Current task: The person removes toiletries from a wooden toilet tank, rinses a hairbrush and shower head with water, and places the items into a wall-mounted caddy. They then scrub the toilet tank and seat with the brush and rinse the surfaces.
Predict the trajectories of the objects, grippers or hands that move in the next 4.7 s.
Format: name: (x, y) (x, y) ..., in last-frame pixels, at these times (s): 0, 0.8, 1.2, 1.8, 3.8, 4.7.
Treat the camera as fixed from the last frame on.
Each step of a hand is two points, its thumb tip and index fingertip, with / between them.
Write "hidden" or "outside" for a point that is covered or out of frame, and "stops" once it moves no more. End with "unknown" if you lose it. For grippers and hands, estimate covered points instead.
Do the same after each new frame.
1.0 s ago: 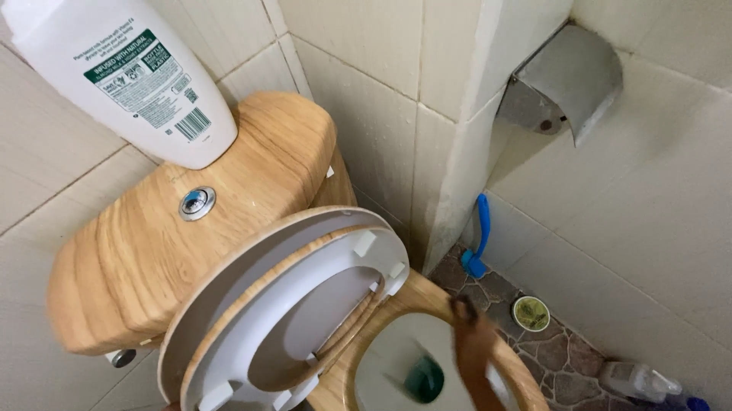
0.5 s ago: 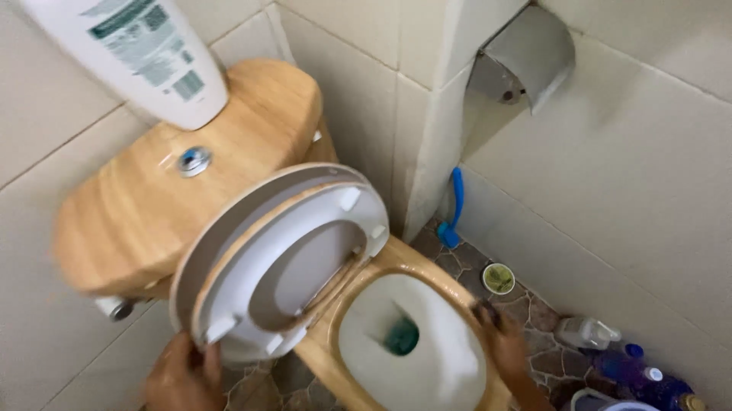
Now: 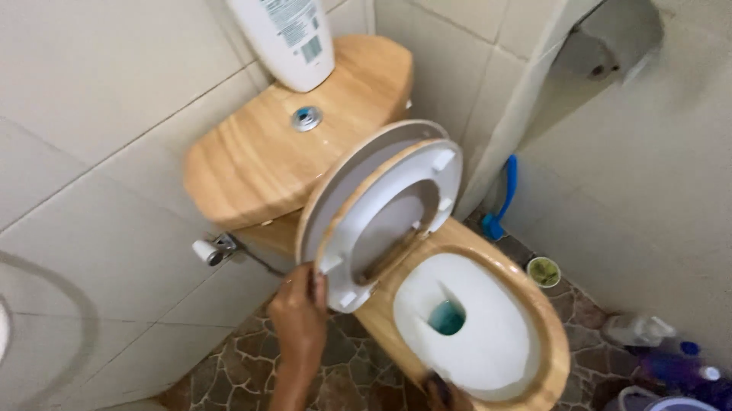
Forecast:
black scrub brush with white bristles: (438, 390) (511, 404) (439, 394) (542, 338) (523, 387) (545, 331)
left hand: (318, 275)/(314, 268) (322, 273)/(318, 275) (325, 270)/(320, 271) (309, 312)/(291, 298) (298, 157)/(280, 147) (299, 153)/(286, 154)
right hand: (414, 377)/(421, 362) (501, 398)/(526, 405) (441, 392)/(438, 379) (561, 332)/(535, 307) (544, 377)/(513, 370) (565, 323)/(534, 320)

